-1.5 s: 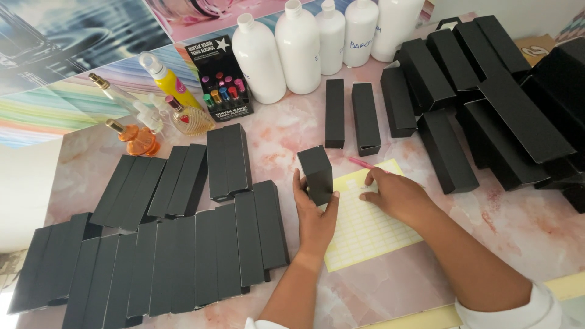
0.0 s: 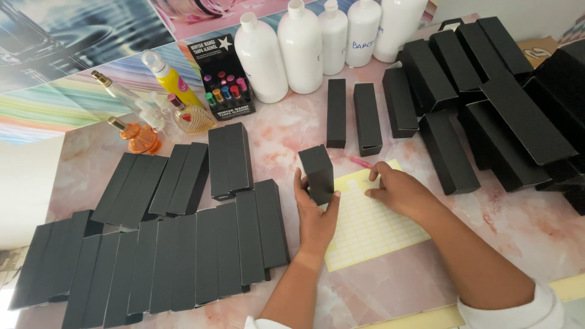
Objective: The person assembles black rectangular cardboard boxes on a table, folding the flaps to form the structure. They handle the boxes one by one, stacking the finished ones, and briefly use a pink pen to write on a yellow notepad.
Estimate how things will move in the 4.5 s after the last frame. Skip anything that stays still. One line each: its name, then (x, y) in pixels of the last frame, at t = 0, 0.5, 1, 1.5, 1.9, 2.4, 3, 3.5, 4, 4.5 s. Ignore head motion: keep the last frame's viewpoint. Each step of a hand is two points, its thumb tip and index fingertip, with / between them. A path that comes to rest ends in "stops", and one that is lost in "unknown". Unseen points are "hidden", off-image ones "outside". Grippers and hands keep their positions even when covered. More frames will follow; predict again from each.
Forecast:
black rectangular cardboard box: (317, 174) (315, 169) (310, 170) (308, 171) (309, 171) (371, 172) (396, 188) (388, 189) (386, 189) (390, 182)
left hand: (341, 195)/(297, 171) (342, 193)/(302, 173) (319, 188)/(305, 179) (316, 186)/(305, 181) (318, 188)/(305, 181) (375, 221)/(346, 182) (382, 239)/(389, 209) (386, 245)/(381, 200) (383, 243)/(375, 192) (384, 234)/(387, 206)
right hand: (371, 196)/(375, 182) (367, 182)/(367, 178) (353, 215)/(355, 211) (342, 208)/(346, 206) (351, 196)/(362, 193) (365, 179)/(420, 130) (405, 145)/(403, 140) (413, 143)/(401, 139) (395, 143)/(389, 140) (397, 148)/(404, 136)

